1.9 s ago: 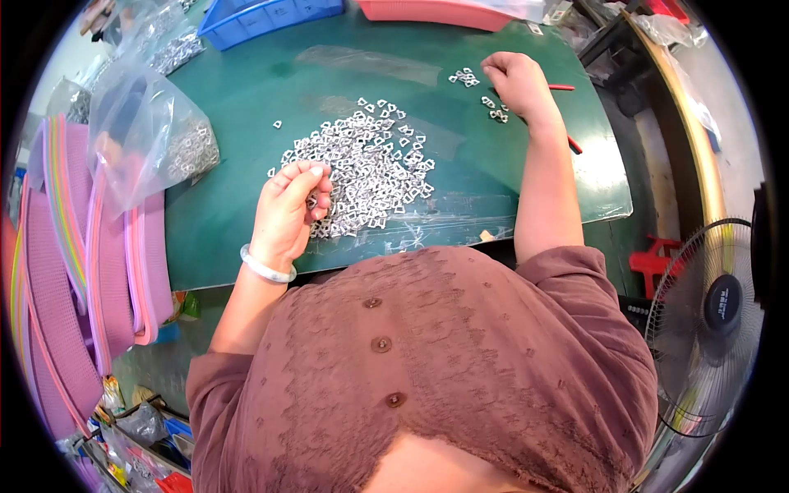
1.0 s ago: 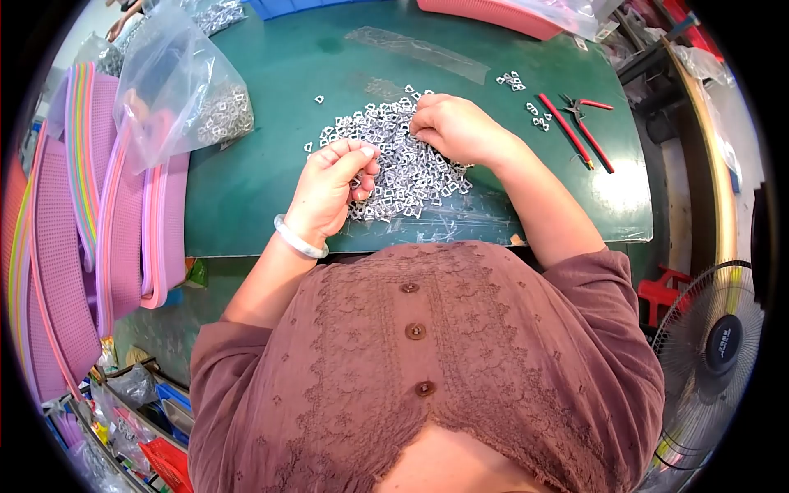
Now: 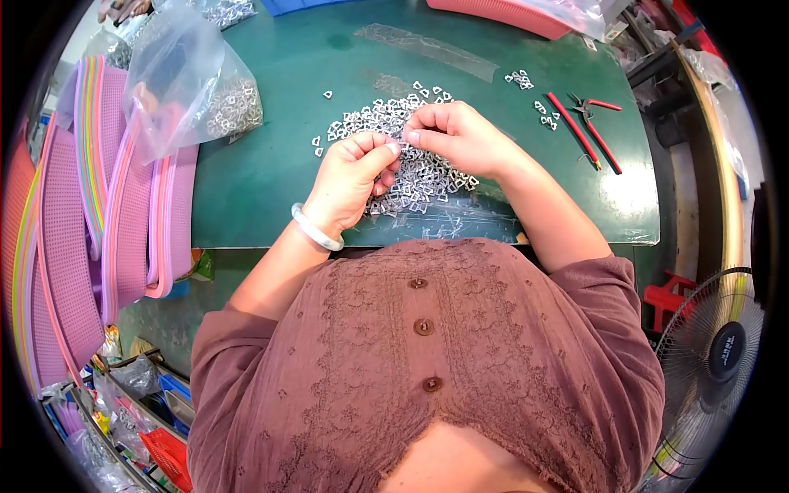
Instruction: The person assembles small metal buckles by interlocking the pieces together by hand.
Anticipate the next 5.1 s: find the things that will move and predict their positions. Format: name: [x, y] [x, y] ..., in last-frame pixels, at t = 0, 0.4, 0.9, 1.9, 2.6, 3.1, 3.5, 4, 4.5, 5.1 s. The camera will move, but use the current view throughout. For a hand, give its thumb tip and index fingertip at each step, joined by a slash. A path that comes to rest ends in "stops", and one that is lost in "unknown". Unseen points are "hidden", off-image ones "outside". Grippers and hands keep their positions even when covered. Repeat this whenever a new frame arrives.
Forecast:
handful of small metal buckles: [377, 180] [376, 181] [373, 174] [368, 162] [375, 171] stops
left hand: [396, 145]/[398, 152] [393, 145]/[395, 151] [384, 141]/[396, 149] [367, 140]/[377, 140] [388, 139]/[398, 144] [387, 130]/[393, 140] [387, 131]/[392, 140] [388, 132]/[394, 142] [385, 132]/[393, 137] [386, 138]/[392, 133]
right hand: [409, 136]/[409, 141] [408, 136]/[409, 145] [411, 130]/[406, 130] [423, 145]/[420, 136] [408, 123]/[407, 125] [409, 124]/[404, 128] [406, 125]/[406, 134] [408, 128]/[407, 135] [409, 134]/[405, 132] [414, 129]/[408, 126]

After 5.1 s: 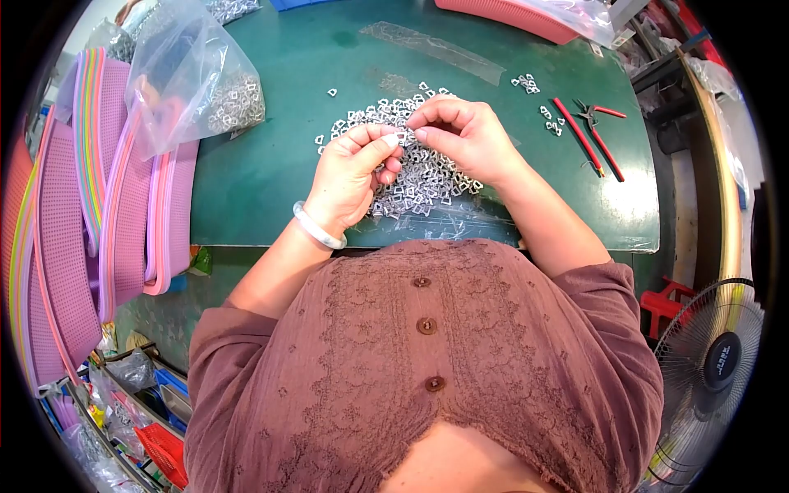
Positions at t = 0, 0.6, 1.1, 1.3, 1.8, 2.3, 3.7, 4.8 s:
left hand: [392, 139]/[398, 134] [370, 139]/[380, 138] [392, 141]/[401, 149] [393, 140]/[398, 144] [402, 148]/[405, 152] [394, 142]/[399, 151] [374, 145]/[383, 141] [402, 145]/[406, 151]
right hand: [420, 132]/[414, 128] [430, 141]/[428, 138] [415, 144]/[411, 136] [418, 139]/[412, 126] [414, 137]/[408, 137] [417, 136]/[408, 135] [439, 142]/[437, 135] [423, 135]/[421, 134]

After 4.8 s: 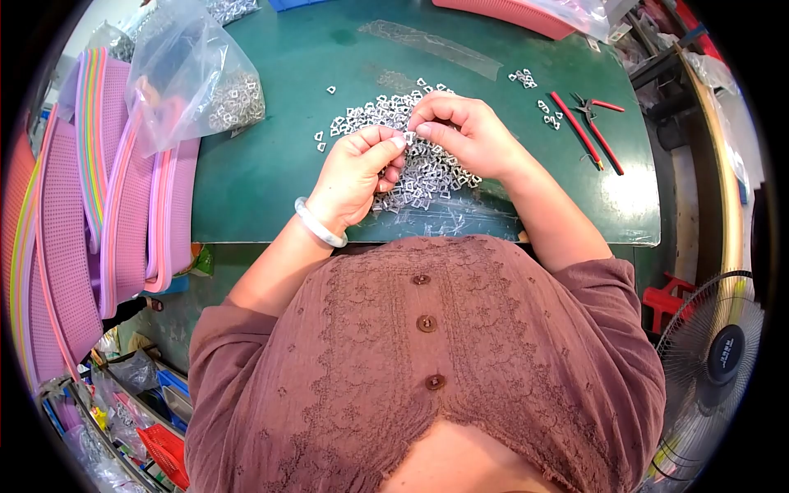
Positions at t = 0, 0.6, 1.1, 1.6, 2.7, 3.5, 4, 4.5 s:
handful of small metal buckles: [381, 174] [386, 164] [378, 171] [371, 152] [379, 171] [380, 169] [378, 167] hidden
left hand: [400, 139]/[404, 145] [395, 134]/[406, 147] [394, 138]/[398, 139] [363, 137]/[374, 132] [390, 138]/[395, 146] [390, 137]/[397, 145] [389, 134]/[395, 145] [394, 142]/[395, 154]
right hand: [421, 129]/[419, 127] [419, 131]/[414, 128] [420, 131]/[414, 124] [434, 141]/[429, 136] [419, 142]/[413, 129] [415, 143]/[415, 138] [413, 142]/[408, 129] [412, 150]/[409, 140]

